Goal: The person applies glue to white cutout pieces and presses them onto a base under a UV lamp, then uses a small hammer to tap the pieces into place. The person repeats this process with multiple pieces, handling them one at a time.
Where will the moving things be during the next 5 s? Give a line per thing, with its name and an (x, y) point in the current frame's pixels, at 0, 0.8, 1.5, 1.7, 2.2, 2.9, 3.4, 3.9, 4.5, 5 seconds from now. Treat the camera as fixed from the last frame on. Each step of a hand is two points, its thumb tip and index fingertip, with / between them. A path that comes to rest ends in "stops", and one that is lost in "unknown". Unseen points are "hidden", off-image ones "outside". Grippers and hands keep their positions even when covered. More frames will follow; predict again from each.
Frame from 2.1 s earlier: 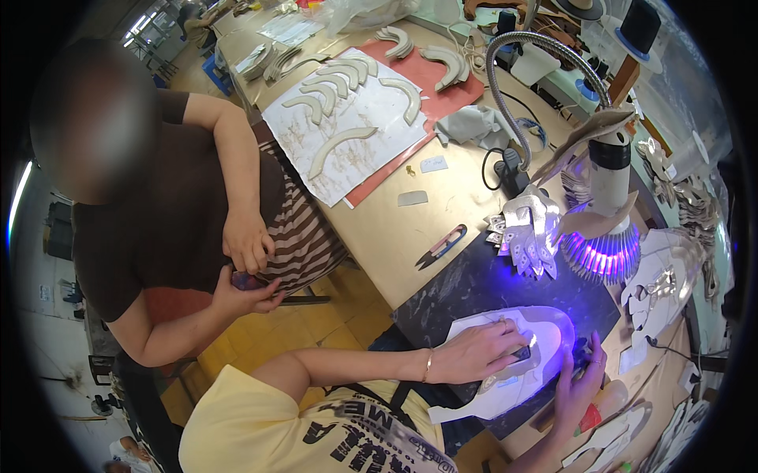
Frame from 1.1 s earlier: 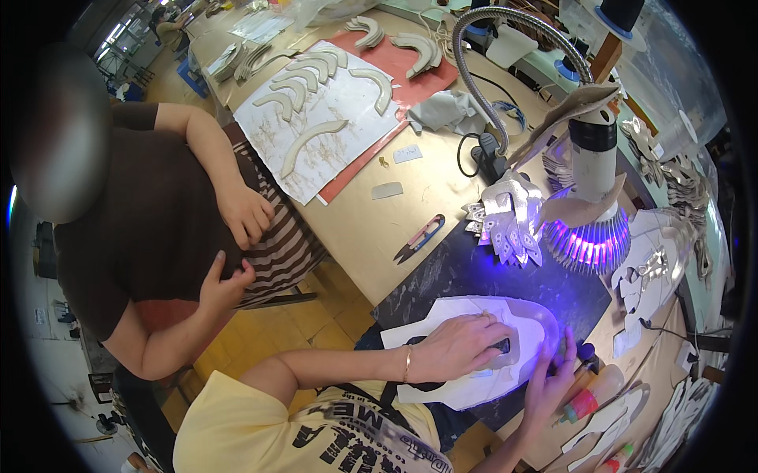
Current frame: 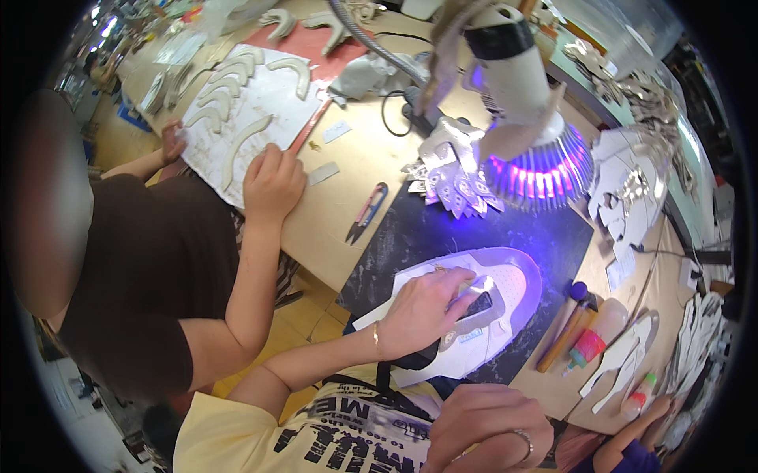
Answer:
white shoe upper with silver toe: (462, 310) (460, 297) stops
left hand: (474, 296)/(471, 277) (467, 319)/(472, 304) (464, 320)/(473, 300) (458, 313)/(465, 295) (460, 330)/(469, 315) (450, 326)/(463, 289) unknown
right hand: outside (477, 327)/(493, 297) (469, 326)/(489, 293) (469, 324)/(488, 293) (471, 326)/(488, 288) (468, 327)/(489, 292) (464, 322)/(478, 292) (461, 321)/(479, 291) (463, 316)/(481, 286) (460, 324)/(469, 295)

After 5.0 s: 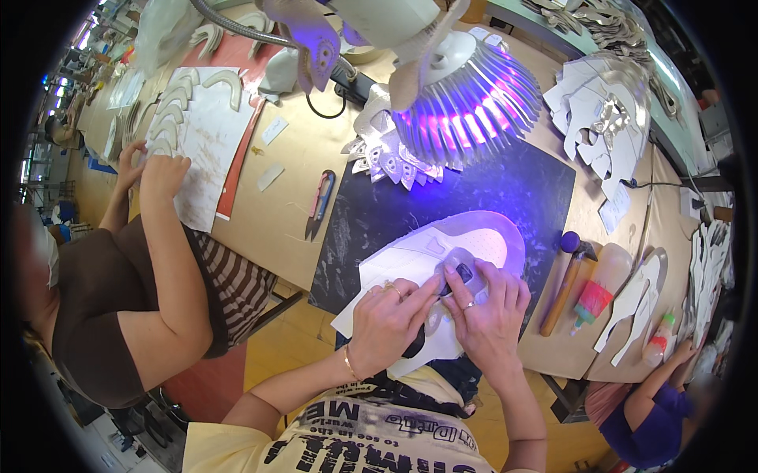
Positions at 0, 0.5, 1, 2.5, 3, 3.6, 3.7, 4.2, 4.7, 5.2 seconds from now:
silver U-shaped eyestay piece: (458, 272) (457, 271) (454, 276) (450, 275) (451, 276) (456, 277) (457, 278) (458, 272) (464, 260) (462, 251)
left hand: (429, 301)/(438, 276) (428, 304)/(434, 282) (417, 323)/(429, 305) (194, 243)/(232, 131) (180, 461)/(102, 428) (392, 333)/(398, 311) (394, 330)/(400, 307) (396, 323)/(401, 296) (408, 308)/(413, 282) (407, 300)/(416, 271)
right hand: (447, 300)/(448, 268) (443, 299)/(446, 266) (447, 311)/(442, 282) (445, 320)/(429, 295) (424, 329)/(411, 310) (421, 321)/(413, 303) (421, 321)/(413, 303) (418, 322)/(414, 298) (419, 307)/(423, 283) (415, 300)/(420, 283)

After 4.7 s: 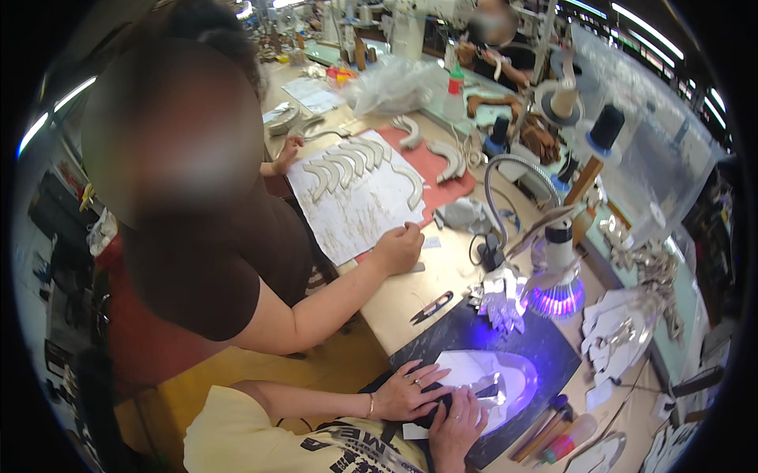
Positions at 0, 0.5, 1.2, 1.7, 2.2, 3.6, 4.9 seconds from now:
white shoe upper with silver toe: (480, 388) (478, 385) (475, 376) (477, 377) (465, 365) (489, 387) (507, 390)
silver U-shaped eyestay piece: (488, 389) (487, 384) (478, 376) (477, 375) (463, 358) (494, 387) (509, 392)
left hand: (433, 404)/(449, 387) (434, 399)/(455, 382) (422, 391)/(440, 375) (433, 359)/(446, 348) (440, 350)/(446, 336) (447, 379)/(460, 372) (461, 407)/(482, 398)
right hand: (441, 406)/(456, 390) (439, 401)/(451, 391) (431, 398)/(441, 382) (426, 393)/(441, 375) (419, 375)/(428, 367) (520, 402)/(537, 394) (478, 418)/(485, 405)

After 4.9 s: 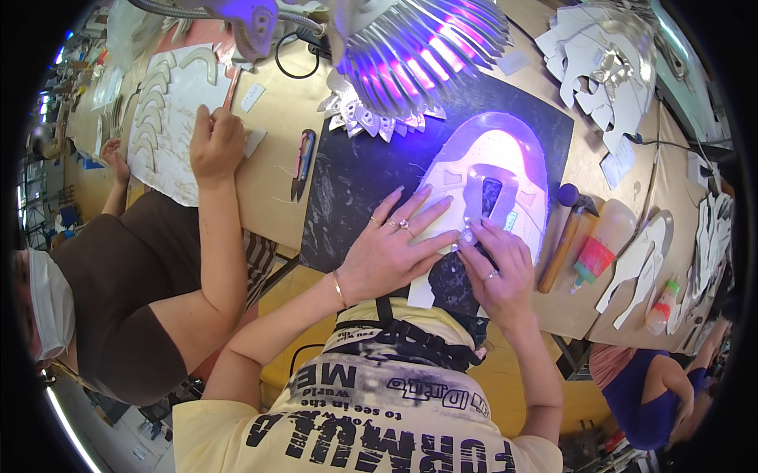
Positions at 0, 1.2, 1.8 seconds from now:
left hand: (434, 257)/(453, 233) (424, 262)/(451, 249) (427, 260)/(450, 246)
right hand: (464, 260)/(463, 240) (455, 267)/(464, 233) (443, 261)/(467, 223)

